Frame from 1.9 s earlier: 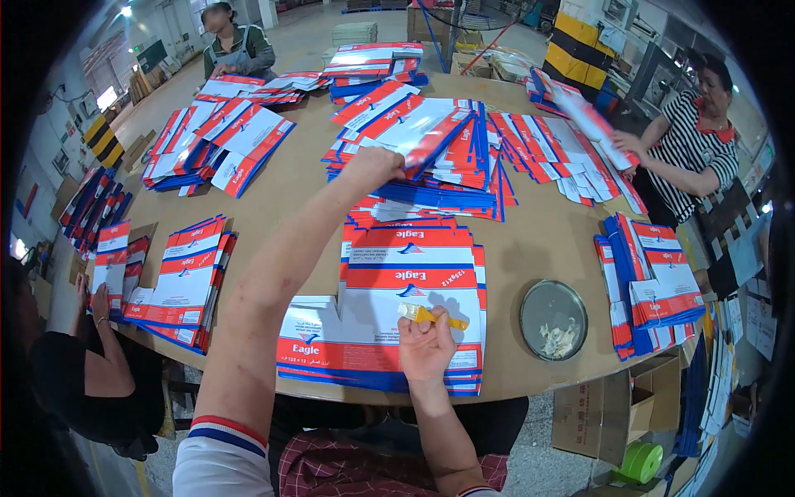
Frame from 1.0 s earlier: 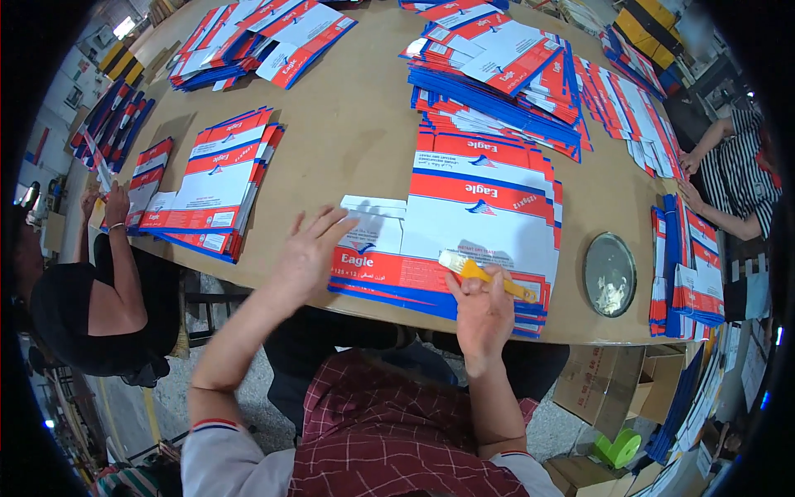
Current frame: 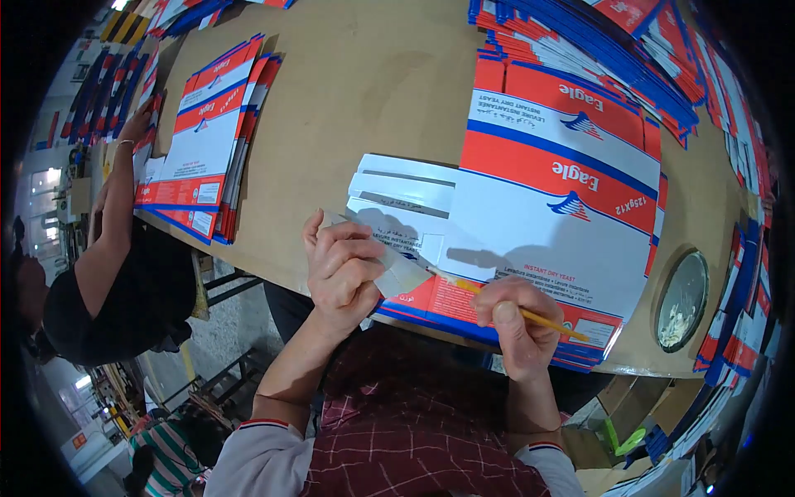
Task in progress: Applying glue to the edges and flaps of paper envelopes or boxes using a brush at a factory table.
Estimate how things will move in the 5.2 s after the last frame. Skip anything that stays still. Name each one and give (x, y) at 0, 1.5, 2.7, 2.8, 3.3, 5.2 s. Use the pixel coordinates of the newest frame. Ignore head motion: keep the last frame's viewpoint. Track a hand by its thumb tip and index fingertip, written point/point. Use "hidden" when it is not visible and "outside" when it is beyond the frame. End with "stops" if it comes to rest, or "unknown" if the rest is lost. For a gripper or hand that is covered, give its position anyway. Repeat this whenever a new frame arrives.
yellow glue brush: (512, 306) (509, 327) (483, 330) (503, 328) (504, 305) (512, 296)
left hand: (370, 264)/(374, 270) (378, 268)/(376, 276) (371, 259)/(374, 273) (369, 259)/(372, 272) (378, 263)/(366, 275) (378, 265)/(357, 276)
right hand: (494, 314)/(491, 303) (484, 335)/(495, 316) (453, 326)/(463, 317) (469, 324)/(481, 314) (475, 301)/(477, 292) (482, 296)/(479, 288)

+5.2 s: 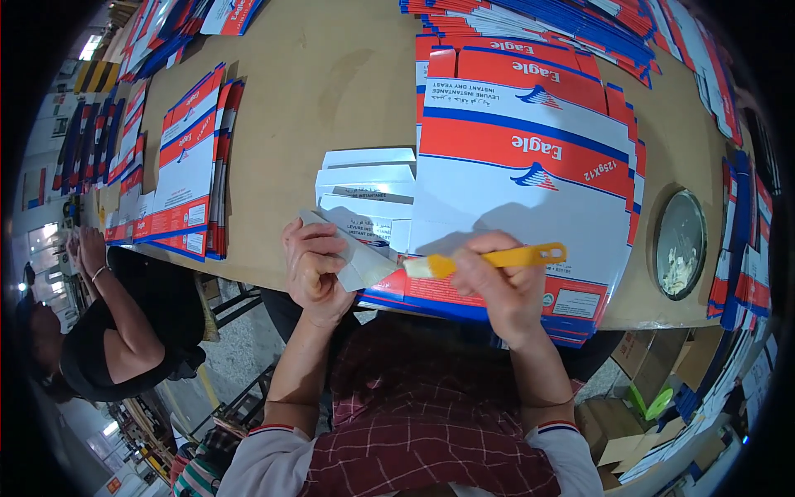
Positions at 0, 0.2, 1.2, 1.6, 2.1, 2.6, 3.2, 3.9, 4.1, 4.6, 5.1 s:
yellow glue brush: (487, 260) (467, 264) (469, 262) (478, 260) (483, 257) (477, 266) (468, 270) (489, 260) (477, 252) (522, 273) (562, 293)
stack of flat Eagle boxes: (509, 193) (510, 194) (514, 193) (515, 193) (516, 193) (515, 192) (516, 190) (531, 192) (483, 194) (435, 365) (435, 365)
right hand: (455, 264)/(452, 258) (441, 265)/(441, 256) (438, 266)/(439, 256) (449, 261)/(447, 252) (453, 260)/(445, 254) (451, 265)/(447, 258) (444, 267)/(444, 266) (463, 251)/(455, 254) (480, 244)/(476, 241) (558, 188)/(531, 186) (533, 236)/(536, 214)

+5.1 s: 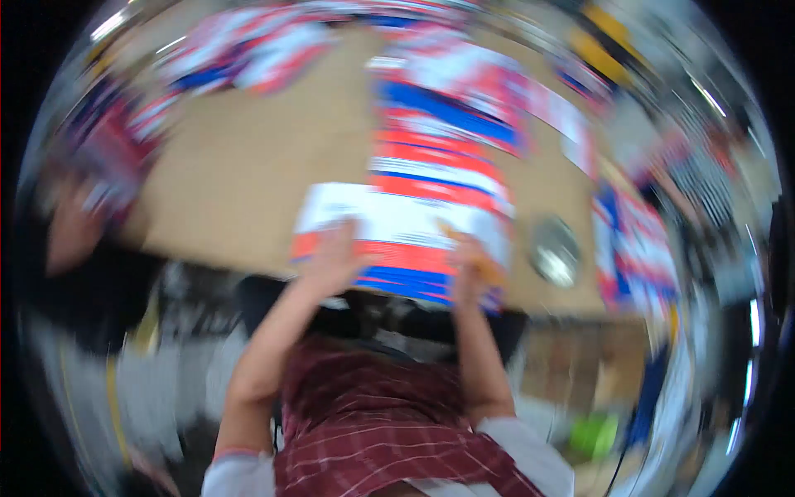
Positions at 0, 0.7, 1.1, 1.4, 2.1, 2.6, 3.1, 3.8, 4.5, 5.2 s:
yellow glue brush: (472, 252) (541, 284) (530, 266) (537, 272) stops
stack of flat Eagle boxes: (422, 230) (422, 230) (422, 230) (422, 230) (402, 208) (312, 236) (318, 115) (274, 84) (316, 122) (308, 141)
left hand: (370, 258)/(348, 221) (400, 262)/(389, 222) (388, 257)/(377, 216) (395, 260)/(385, 218) (325, 238)/(307, 213) (261, 273)/(282, 255) (263, 146)/(252, 128) (301, 153)/(298, 129) unknown
right hand: (453, 246)/(455, 234) (539, 281)/(540, 280) (528, 274)/(533, 265) (507, 251)/(521, 239) (482, 224)/(481, 216) (450, 254)/(450, 233) (430, 200)/(433, 169) (399, 118)/(424, 30) (350, 133)/(347, 94) (340, 148)/(344, 121)

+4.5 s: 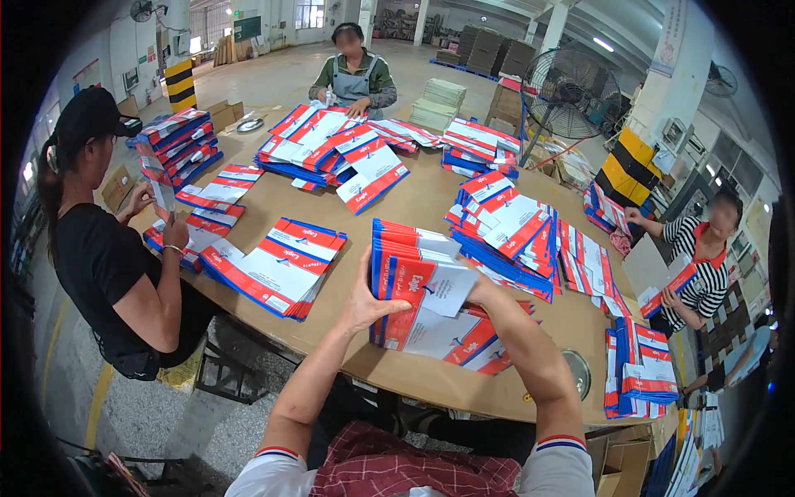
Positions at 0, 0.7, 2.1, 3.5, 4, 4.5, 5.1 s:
stack of flat Eagle boxes: (437, 304) (434, 311) (434, 385) (430, 373) (424, 378) (451, 381) (499, 405)
right hand: (426, 287)/(424, 254) (417, 297)/(418, 273) (396, 342)/(386, 334) (483, 384)/(477, 371) (469, 385)/(469, 383) (507, 392)/(498, 382) (550, 442)/(539, 428)

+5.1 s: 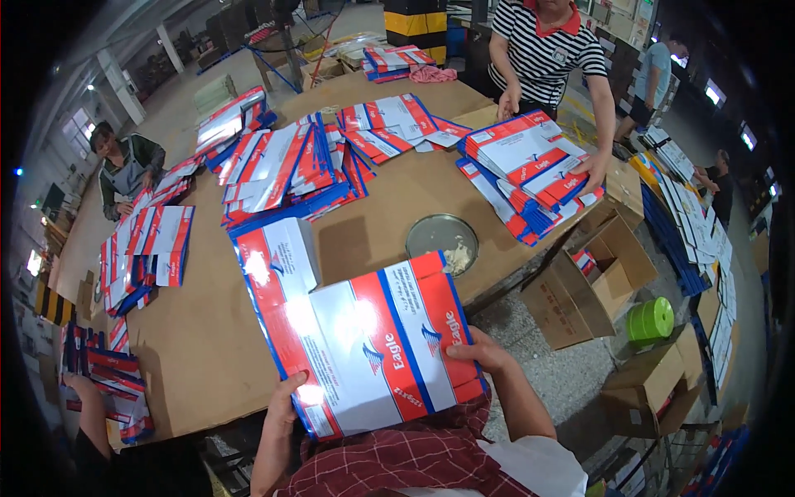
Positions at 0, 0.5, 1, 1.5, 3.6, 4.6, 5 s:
stack of flat Eagle boxes: (366, 348) (375, 266) (538, 192) (572, 133) (515, 159) stops
single flat Eagle box: (273, 165) (273, 165) (273, 165) (273, 165) (266, 166) (277, 262) (299, 313)
left hand: (302, 377)/(303, 357) (309, 332)/(309, 307) (482, 248)/(475, 225) (411, 355)/(408, 334) (267, 201)/(265, 189) (257, 359)/(263, 345) (258, 387)/(254, 368)
right hand: (449, 347)/(434, 333) (392, 380)/(381, 344) (565, 250)/(557, 230) (602, 165)/(597, 158) (331, 272)/(331, 268) (342, 278)/(348, 252) (352, 372)/(337, 349)

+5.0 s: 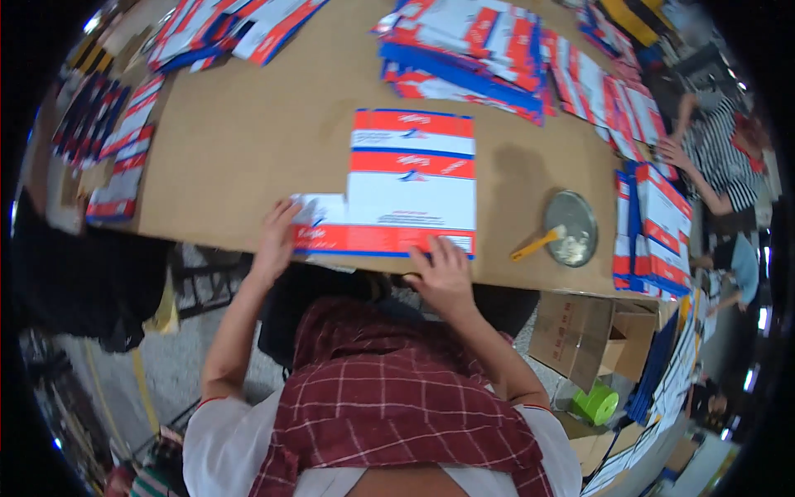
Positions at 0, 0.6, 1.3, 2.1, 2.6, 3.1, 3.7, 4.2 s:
yellow glue brush: (538, 244) (538, 244) (593, 283) (587, 268) (462, 218) (381, 214) (382, 222) (376, 228)
single flat Eagle box: (407, 186) (413, 186) (423, 178) (430, 178) (419, 174) (405, 170) stops
left hand: (288, 230)/(297, 207) (311, 226)/(314, 195) (312, 229)/(317, 214) (315, 226)/(321, 213) (325, 235)/(329, 226) (320, 237)/(324, 232) stops
right hand: (411, 278)/(415, 247) (536, 261)/(535, 242) (598, 287)/(592, 285) (590, 265)/(581, 264) (491, 214)/(475, 223) (379, 206)/(379, 226) (374, 217)/(378, 235) (364, 224)/(376, 241)

